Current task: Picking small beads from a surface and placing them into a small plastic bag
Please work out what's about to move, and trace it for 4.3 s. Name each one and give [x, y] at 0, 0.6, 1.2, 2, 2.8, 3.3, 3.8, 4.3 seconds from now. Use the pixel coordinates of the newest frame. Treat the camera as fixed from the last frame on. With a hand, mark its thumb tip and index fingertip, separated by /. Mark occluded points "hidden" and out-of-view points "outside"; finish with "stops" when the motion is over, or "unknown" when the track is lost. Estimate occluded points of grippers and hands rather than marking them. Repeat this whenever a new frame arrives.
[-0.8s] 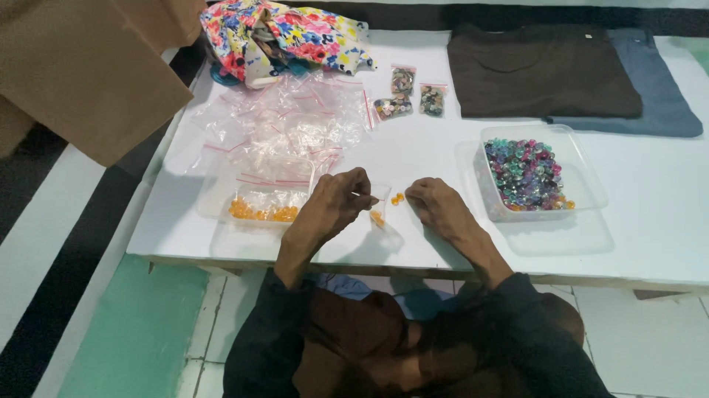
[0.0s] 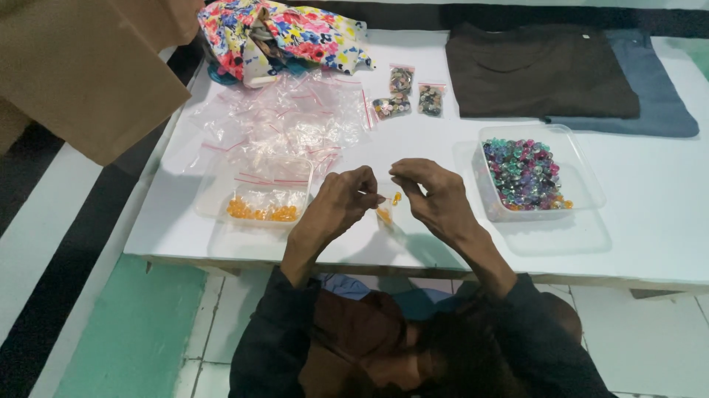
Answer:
small clear zip bag with orange beads: [384, 206] [375, 207] [382, 209] [401, 213] [385, 216] [282, 183] [246, 203] [256, 202]
left hand: [377, 202]/[373, 197] [367, 200]/[363, 197] [374, 202]/[373, 200] [406, 205]/[397, 193] [388, 198]/[386, 196] [284, 154]/[277, 157] [252, 182]/[254, 178] [254, 197]/[246, 197]
right hand: [399, 177]/[390, 172] [406, 194]/[402, 187] [387, 201]/[391, 167] [416, 195]/[407, 192] [395, 202]/[388, 194] [295, 211]/[287, 189] [249, 237]/[249, 217] [260, 229]/[248, 209]

